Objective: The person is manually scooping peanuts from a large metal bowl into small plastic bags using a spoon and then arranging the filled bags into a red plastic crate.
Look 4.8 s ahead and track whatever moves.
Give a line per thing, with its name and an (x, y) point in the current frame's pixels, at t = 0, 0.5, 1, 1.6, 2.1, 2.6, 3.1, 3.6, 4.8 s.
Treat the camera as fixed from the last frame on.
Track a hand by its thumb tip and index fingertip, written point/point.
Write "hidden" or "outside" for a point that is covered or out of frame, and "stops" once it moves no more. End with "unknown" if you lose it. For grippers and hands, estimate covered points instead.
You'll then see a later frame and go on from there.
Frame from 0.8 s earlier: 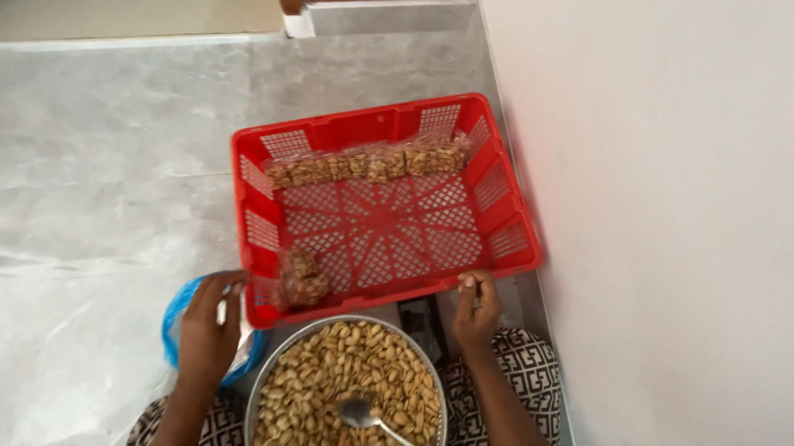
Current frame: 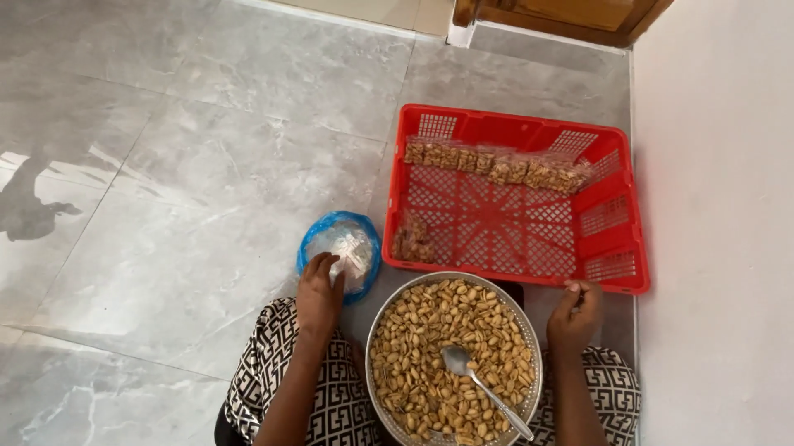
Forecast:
small clear plastic bag: hidden hidden (314, 264) (373, 315) (441, 398) (438, 384) (439, 404) (439, 398) (426, 392)
left hand: (340, 270)/(337, 258) (327, 261)/(331, 257) (317, 252)/(318, 253) (371, 321)/(360, 288) (432, 401)/(434, 365) (439, 412)/(439, 395) (441, 413)/(439, 407) (428, 383)/(422, 353) (438, 389)/(438, 367)
right hand: (580, 284)/(568, 285) (586, 285)/(575, 285) (599, 300)/(585, 299) (561, 344)/(552, 333) (460, 408)/(455, 395) (443, 410)/(448, 406) (460, 410)/(458, 407) (452, 412)/(449, 402) (428, 401)/(425, 381)

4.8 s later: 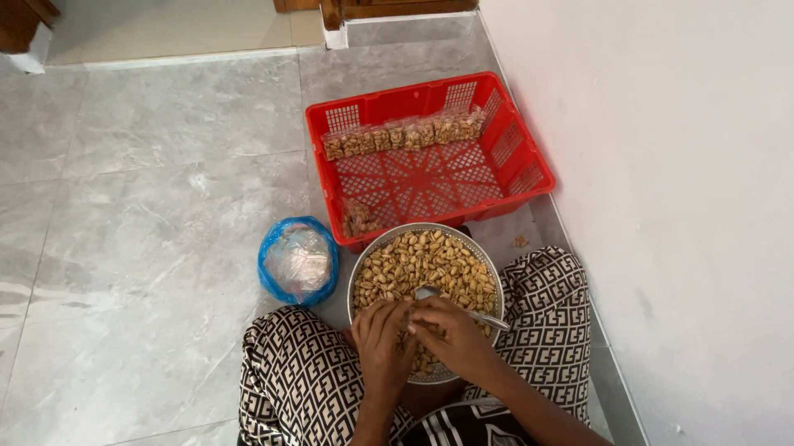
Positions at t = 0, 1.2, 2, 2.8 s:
metal spoon: (462, 308) (459, 302) (492, 323) (480, 287)
right hand: (409, 330)/(402, 319) (475, 318)/(474, 309) (501, 294)/(493, 298) (500, 285)/(484, 282)

